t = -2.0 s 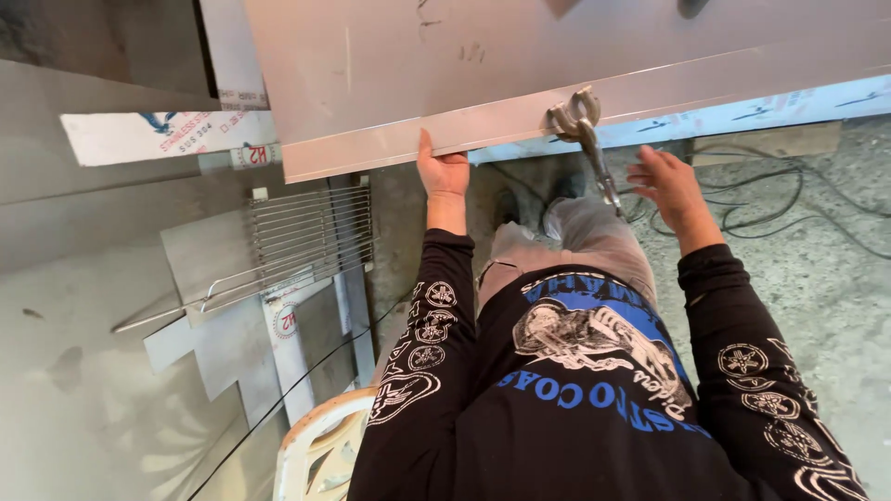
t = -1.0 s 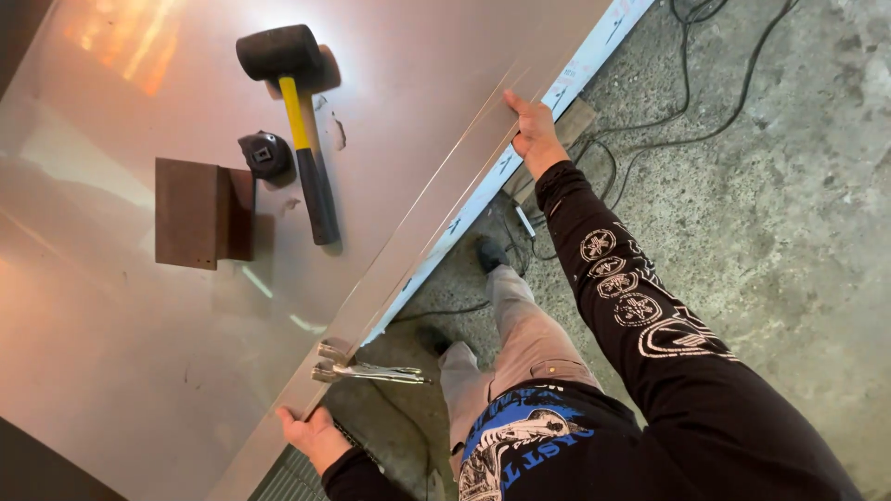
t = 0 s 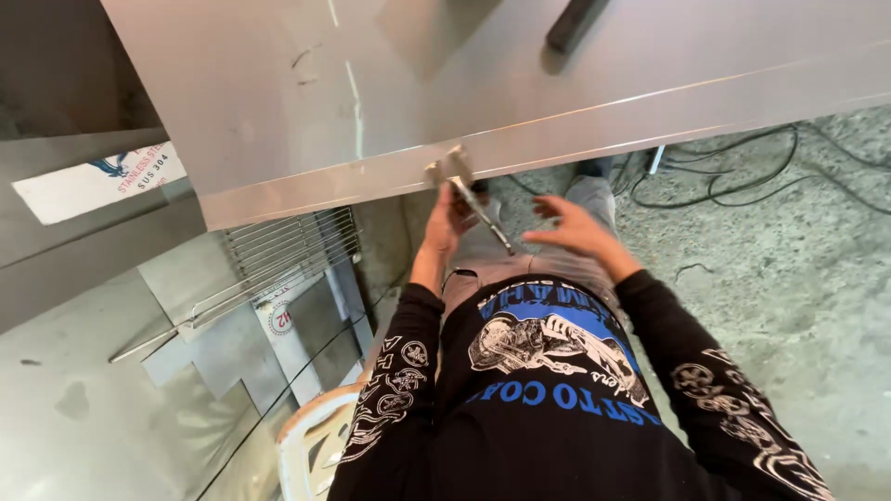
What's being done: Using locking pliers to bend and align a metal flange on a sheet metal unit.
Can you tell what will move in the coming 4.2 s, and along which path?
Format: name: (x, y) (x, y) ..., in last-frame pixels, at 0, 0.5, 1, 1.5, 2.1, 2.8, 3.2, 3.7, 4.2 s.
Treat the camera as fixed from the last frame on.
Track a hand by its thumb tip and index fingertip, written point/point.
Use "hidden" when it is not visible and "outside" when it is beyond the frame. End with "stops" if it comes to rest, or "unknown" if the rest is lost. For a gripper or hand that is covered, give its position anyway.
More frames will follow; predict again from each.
locking pliers: (468, 195) (476, 179) (480, 175) (479, 172) (471, 162) (469, 161) (497, 166) (506, 163) (512, 164)
left hand: (436, 184)/(466, 182) (508, 238)/(515, 223) (494, 223)/(492, 223) (492, 244)/(498, 242) (459, 81)/(426, 35) (465, 91)/(459, 44) (473, 89)/(459, 52) (479, 86)/(466, 53) (488, 81)/(477, 51)
right hand: (528, 234)/(532, 201) (476, 212)/(488, 213) (470, 204)/(475, 201) (474, 198)/(484, 199) (486, 197)/(483, 228) (477, 198)/(484, 223) (495, 207)/(502, 205) (508, 204)/(519, 210) (517, 214)/(522, 206)

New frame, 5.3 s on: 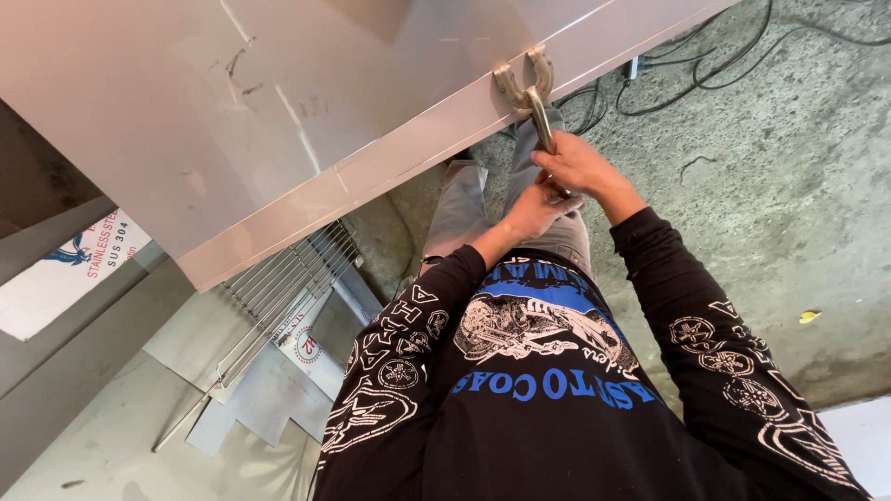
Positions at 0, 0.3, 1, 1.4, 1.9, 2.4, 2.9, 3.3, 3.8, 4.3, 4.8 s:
locking pliers: (536, 109) (539, 104) (563, 83) (566, 79) (558, 74) (555, 87) (633, 46) (644, 47) (633, 41) (669, 30) outside
left hand: (578, 203)/(579, 202) (576, 201)/(576, 191) (527, 83)/(522, 78) outside outside outside outside outside outside outside outside
right hand: (534, 158)/(541, 163) (539, 151)/(549, 157) (560, 118)/(572, 130) (570, 123)/(576, 141) (577, 114)/(580, 146) (558, 125)/(578, 138) (632, 92)/(640, 100) (646, 86)/(657, 102) (649, 89)/(652, 110) (666, 81)/(674, 95) (735, 39)/(740, 57)

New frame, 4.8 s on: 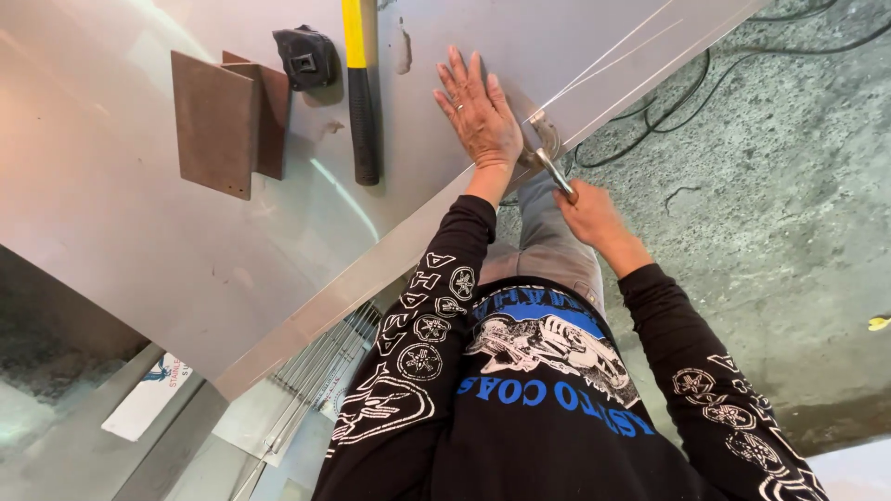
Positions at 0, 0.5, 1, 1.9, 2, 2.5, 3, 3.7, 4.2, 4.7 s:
locking pliers: (544, 159) (539, 155) (566, 148) (618, 100) (619, 101) (622, 100) (707, 30) (714, 22) outside outside
left hand: (493, 77)/(470, 50) (491, 67)/(468, 32) (525, 59)/(500, 25) outside outside outside outside outside outside outside
right hand: (555, 193)/(569, 201) (558, 204)/(569, 212) (574, 192)/(587, 198) (634, 147)/(640, 162) (639, 147)/(647, 162) (630, 146)/(642, 154) (717, 84)/(732, 90) (741, 94)/(758, 108) (768, 61)/(776, 68) outside/(844, 30)

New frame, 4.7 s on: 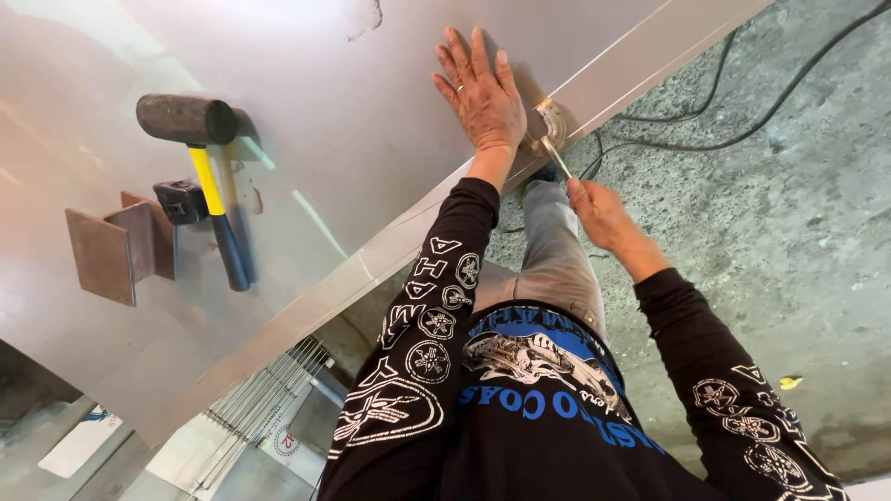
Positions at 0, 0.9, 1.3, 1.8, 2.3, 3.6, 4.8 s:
locking pliers: (551, 145) (543, 145) (602, 118) (659, 65) (660, 59) outside outside
left hand: (503, 58)/(473, 31) (500, 55)/(470, 16) (579, 5)/outside outside outside outside outside
right hand: (571, 183)/(577, 209) (559, 178)/(574, 211) (609, 165)/(627, 173) (679, 106)/(676, 140) (675, 98)/(685, 145) outside/(825, 66) outside

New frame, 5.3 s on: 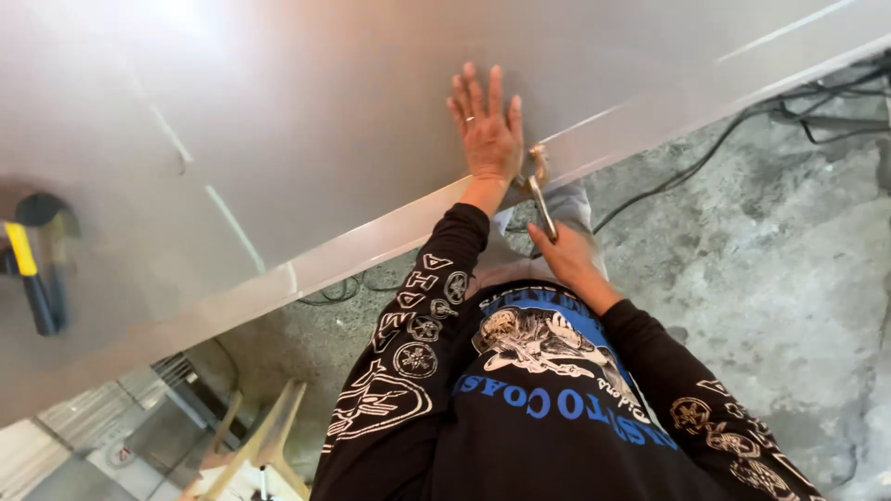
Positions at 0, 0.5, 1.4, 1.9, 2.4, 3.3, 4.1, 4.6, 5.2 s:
locking pliers: (536, 191) (604, 155) (610, 149) (687, 113) (690, 103) (780, 72) (791, 60) (776, 79) (886, 24)
left hand: (517, 99)/(493, 65) (601, 63)/(583, 26) (608, 57)/(593, 19) (704, 12)/outside (699, 1)/outside outside outside outside outside
right hand: (533, 227)/(547, 242) (622, 188)/(613, 209) (629, 187)/(623, 210) (708, 150)/(694, 174) (706, 135)/(702, 186) (806, 111)/(778, 148) (809, 88)/(799, 152) (781, 128)/(784, 146) outside/(877, 104)

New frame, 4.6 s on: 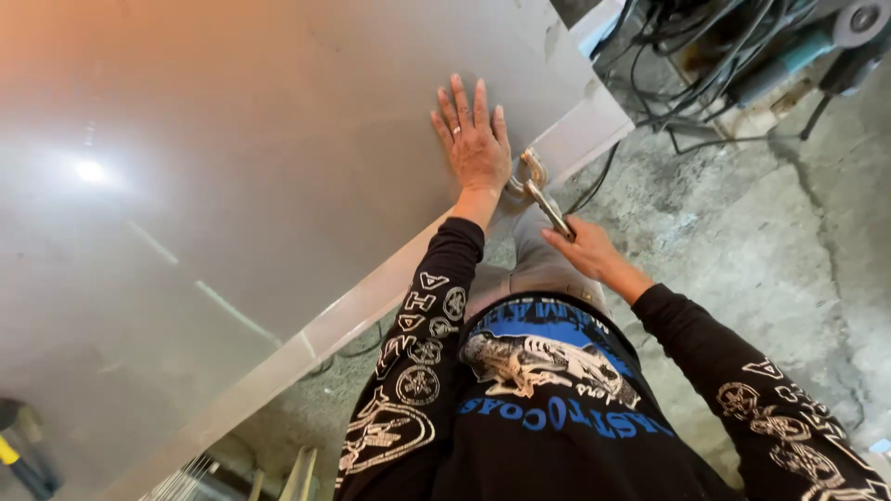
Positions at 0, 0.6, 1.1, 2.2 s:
locking pliers: (536, 191) (593, 143) (588, 137) (567, 169)
left hand: (498, 110)/(478, 80) (571, 55)/(552, 25) (560, 61)/(550, 25) (464, 237)/(457, 206)
right hand: (545, 234)/(564, 238) (614, 180)/(616, 199) (606, 173)/(623, 211) (587, 212)/(586, 210)

